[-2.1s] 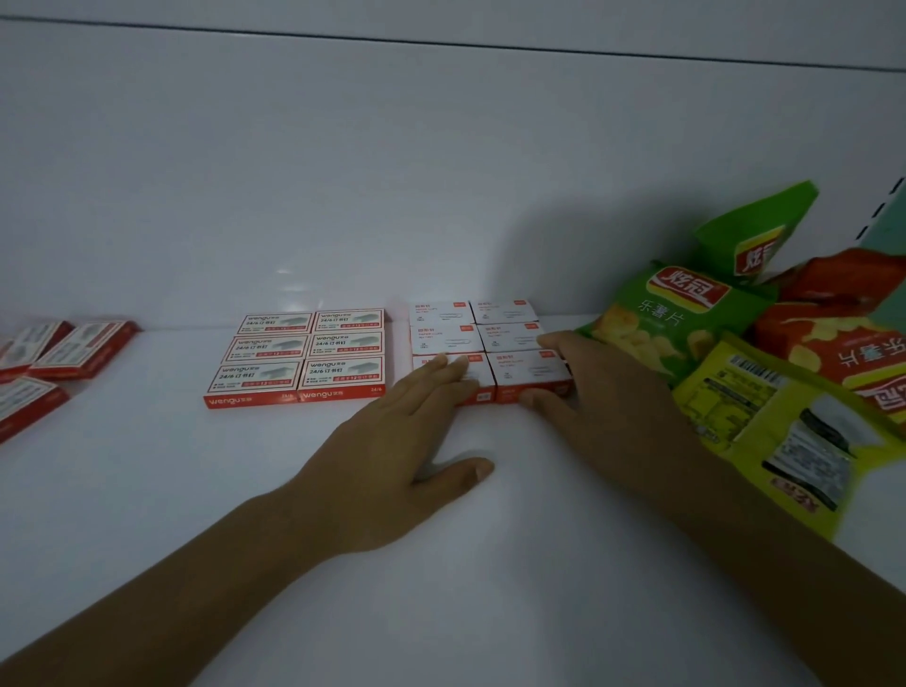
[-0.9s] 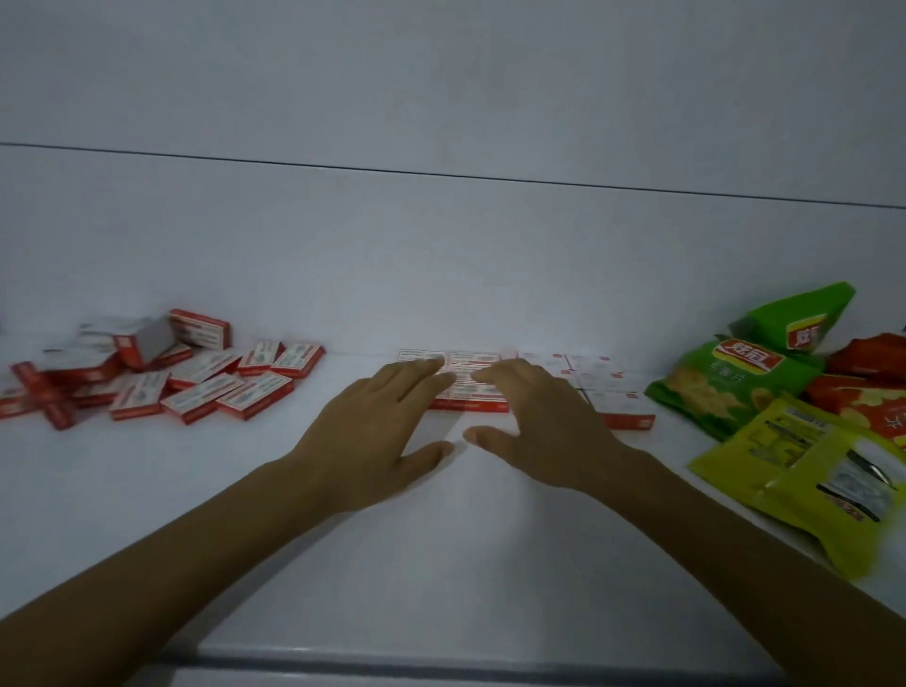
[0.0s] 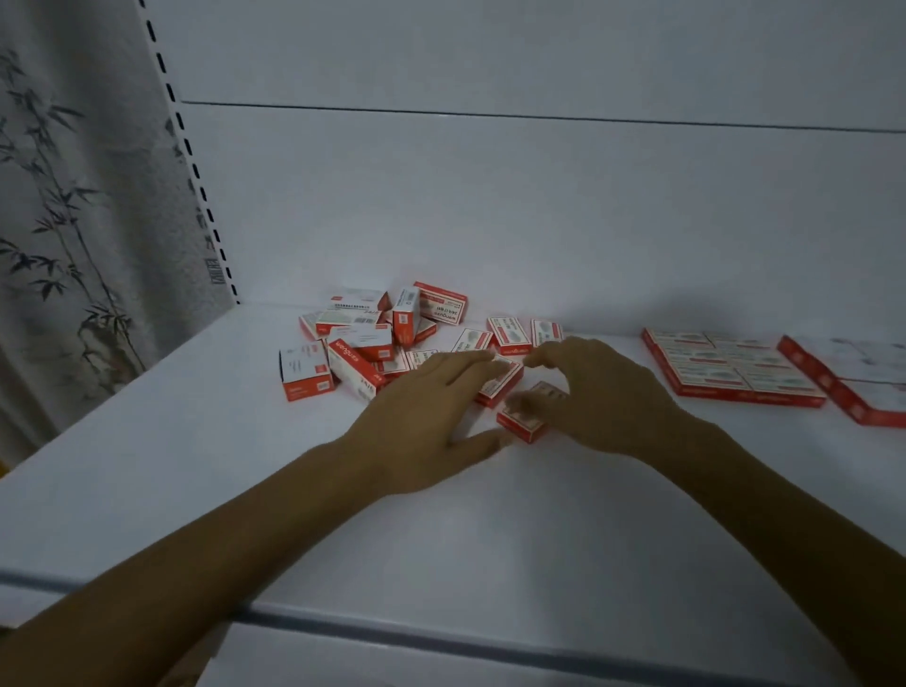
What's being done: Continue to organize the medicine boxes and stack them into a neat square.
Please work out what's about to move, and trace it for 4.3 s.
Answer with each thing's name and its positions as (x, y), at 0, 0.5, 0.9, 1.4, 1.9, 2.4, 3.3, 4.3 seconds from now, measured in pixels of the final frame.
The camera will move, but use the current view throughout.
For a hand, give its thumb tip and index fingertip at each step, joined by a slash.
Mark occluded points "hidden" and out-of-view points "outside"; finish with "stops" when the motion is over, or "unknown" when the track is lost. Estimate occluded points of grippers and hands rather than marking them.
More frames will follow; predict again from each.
flat red and white staple box: (529, 412) (537, 401) (525, 370) (493, 323) (625, 289) (831, 316) (793, 412) (806, 411)
left hand: (515, 434)/(511, 354) (545, 433)/(547, 355) (507, 347)/(529, 356) (489, 320)/(499, 319) (626, 289)/(628, 284) (787, 283)/(813, 309) (831, 426)/(761, 383) (833, 425)/(760, 384)
right hand: (502, 394)/(515, 354) (507, 429)/(528, 361) (499, 408)/(525, 322) (498, 387)/(535, 280) (651, 325)/(665, 260) (870, 353)/(880, 289) (839, 430)/(821, 387) (844, 417)/(820, 371)

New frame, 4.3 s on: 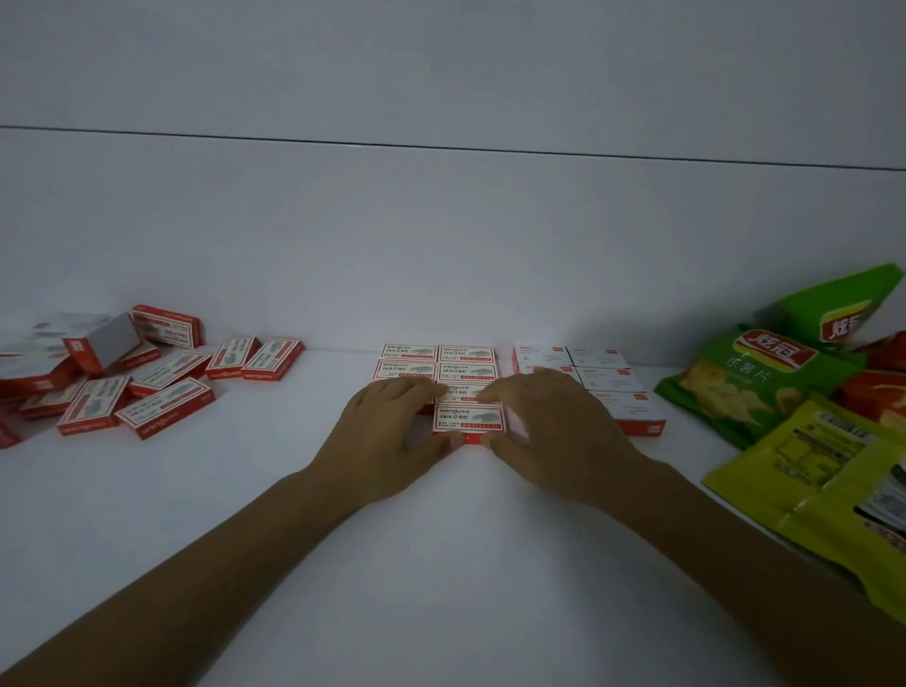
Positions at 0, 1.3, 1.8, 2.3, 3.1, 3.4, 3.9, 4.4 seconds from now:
flat red and white staple box: (469, 421) (442, 427) stops
flat red and white staple box: (166, 407) (166, 407) (154, 398) (112, 392) (346, 359) (388, 412) (399, 421) (396, 422)
left hand: (464, 435)/(446, 396) (62, 496)/(91, 398) (84, 478)/(90, 378) (51, 425)/(45, 354) (310, 412)/(299, 307) (391, 442)/(387, 343) (392, 443)/(395, 383) (392, 438)/(400, 390)
right hand: (476, 426)/(473, 381) (121, 454)/(146, 399) (125, 423)/(145, 392) (54, 416)/(77, 366) (346, 389)/(360, 322) (392, 425)/(394, 369) (410, 438)/(415, 399) (408, 429)/(432, 385)

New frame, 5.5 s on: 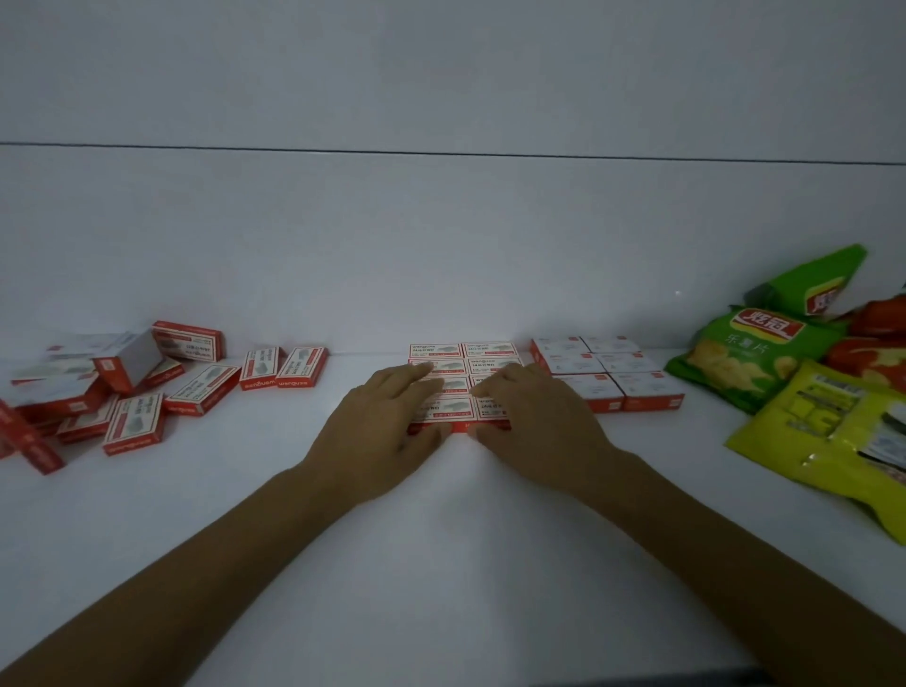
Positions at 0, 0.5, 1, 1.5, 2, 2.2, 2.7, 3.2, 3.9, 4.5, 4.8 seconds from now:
flat red and white staple box: (27, 438) (27, 438) (27, 438) (18, 429) outside outside outside outside (228, 392) (471, 325) (450, 325)
left hand: (447, 426)/(438, 381) (333, 410)/(344, 339) outside/(14, 363) outside outside outside outside outside (172, 455)/(161, 327) (469, 406)/(436, 326) (458, 401)/(434, 334)
right hand: (465, 416)/(468, 380) (351, 402)/(372, 344) (55, 449)/(101, 379) outside/(53, 419) outside outside outside outside (242, 393)/(254, 371) (484, 320)/(491, 304) (459, 320)/(465, 308)

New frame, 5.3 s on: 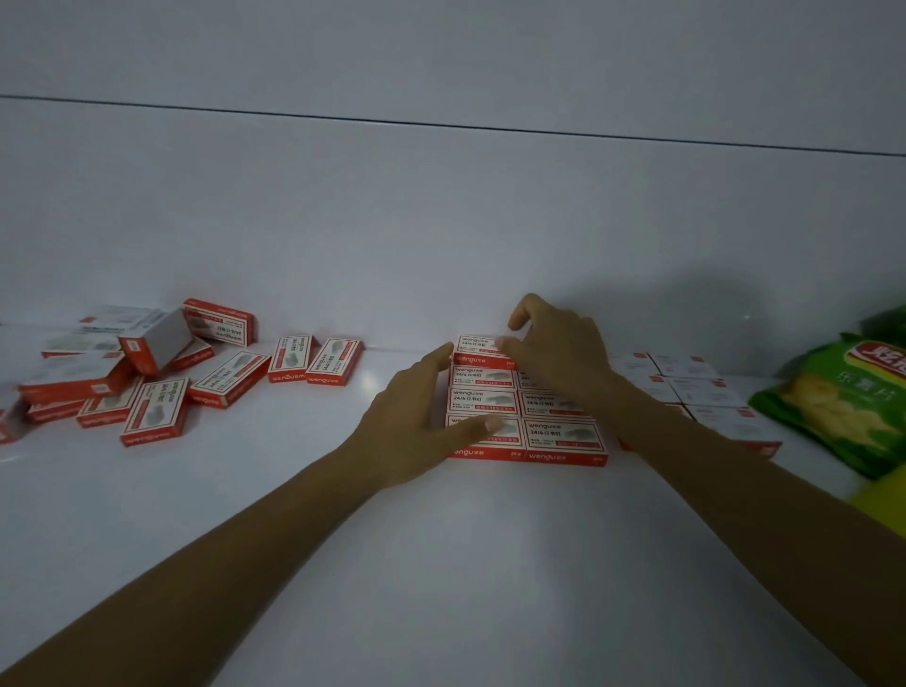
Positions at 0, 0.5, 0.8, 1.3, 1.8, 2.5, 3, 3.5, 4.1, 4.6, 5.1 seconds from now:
white paper clip box with red sides: (75, 378) (75, 378) (75, 378) (75, 378) (75, 378) (54, 389) (93, 404) outside (120, 320) (693, 484) (699, 498)
left hand: (500, 416)/(480, 363) (501, 415)/(480, 350) (500, 418)/(478, 348) (479, 387)/(456, 313) (186, 390)/(173, 290) outside/(41, 353) (33, 439)/(47, 369) outside (37, 477)/outside (703, 629)/(655, 406) (742, 546)/(664, 400)
right hand: (496, 334)/(513, 325) (490, 356)/(490, 341) (490, 355)/(489, 343) (474, 342)/(470, 318) (248, 338)/(249, 330) outside/(50, 381) (1, 444)/(83, 347) outside (45, 372)/(118, 272) (721, 536)/(730, 449) (731, 529)/(713, 500)

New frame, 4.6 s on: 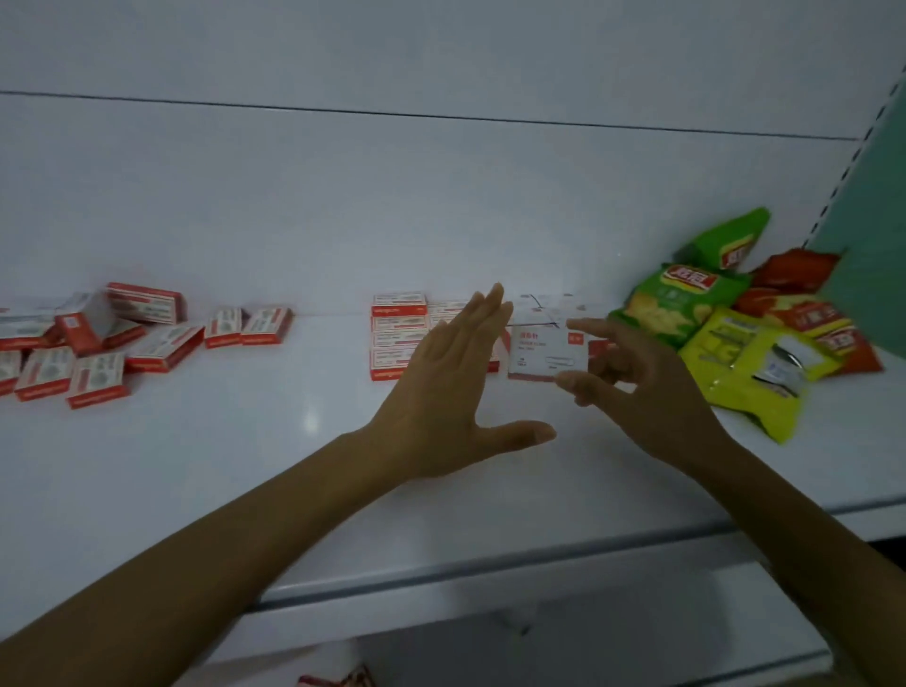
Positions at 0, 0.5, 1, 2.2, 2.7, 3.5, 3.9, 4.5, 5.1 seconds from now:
white paper clip box with red sides: (548, 353) (564, 379) (549, 364) stops
flat red and white staple box: (98, 378) (98, 378) (98, 378) (98, 378) (105, 383) (116, 390) (91, 372) (78, 373) (316, 332)
left hand: (550, 425)/(512, 296) (582, 389)/(532, 308) (579, 384)/(527, 307) (534, 361)/(497, 282) (147, 390)/(133, 305) (28, 417)/(37, 328) (40, 410)/(23, 316) (39, 413)/(16, 315) (246, 387)/(239, 276)
right hand: (559, 372)/(564, 322) (581, 387)/(573, 376) (573, 359)/(554, 358) (532, 347)/(530, 286) (213, 357)/(209, 296) (23, 413)/(153, 365) (86, 400)/(94, 342) (69, 400)/(86, 344) (309, 364)/(325, 313)

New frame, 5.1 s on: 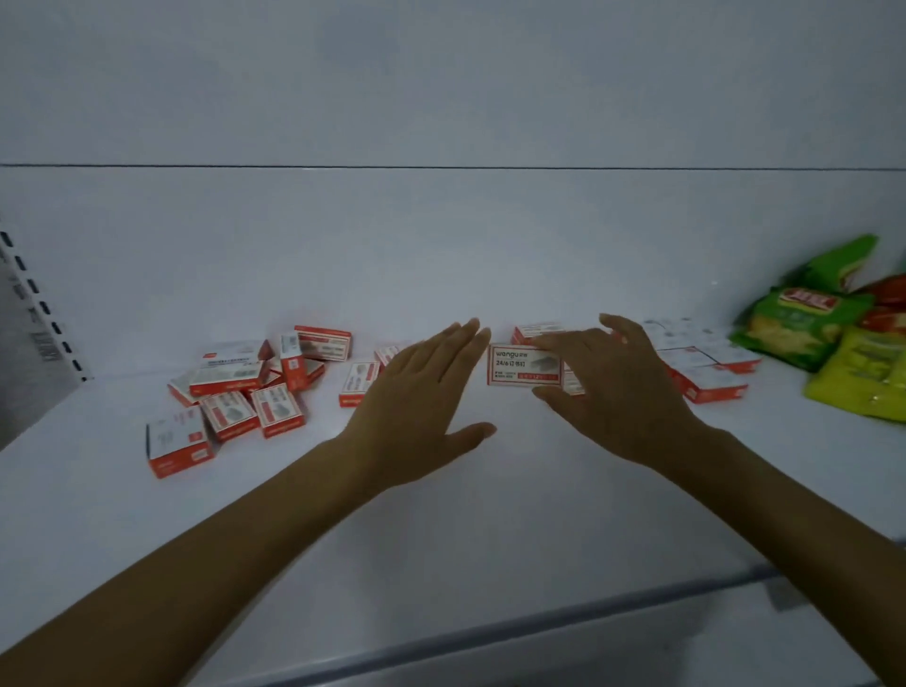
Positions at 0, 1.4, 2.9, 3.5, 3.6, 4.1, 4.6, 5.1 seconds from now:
flat red and white staple box: (525, 365) (602, 328) (587, 330) stops
white paper clip box with red sides: (293, 360) (293, 360) (293, 360) (273, 353) (263, 351) (274, 373) (361, 371) (704, 406)
left hand: (501, 417)/(486, 319) (602, 386)/(568, 343) (289, 412)/(263, 347) (246, 405)/(218, 331) (235, 394)/(208, 321) (233, 405)/(220, 340) (339, 401)/(317, 345) (747, 433)/(687, 329)
right hand: (536, 394)/(540, 348) (601, 341)/(597, 341) (308, 368)/(307, 321) (269, 348)/(274, 328) (257, 343)/(254, 326) (269, 362)/(245, 348) (342, 422)/(343, 313) (715, 433)/(705, 373)

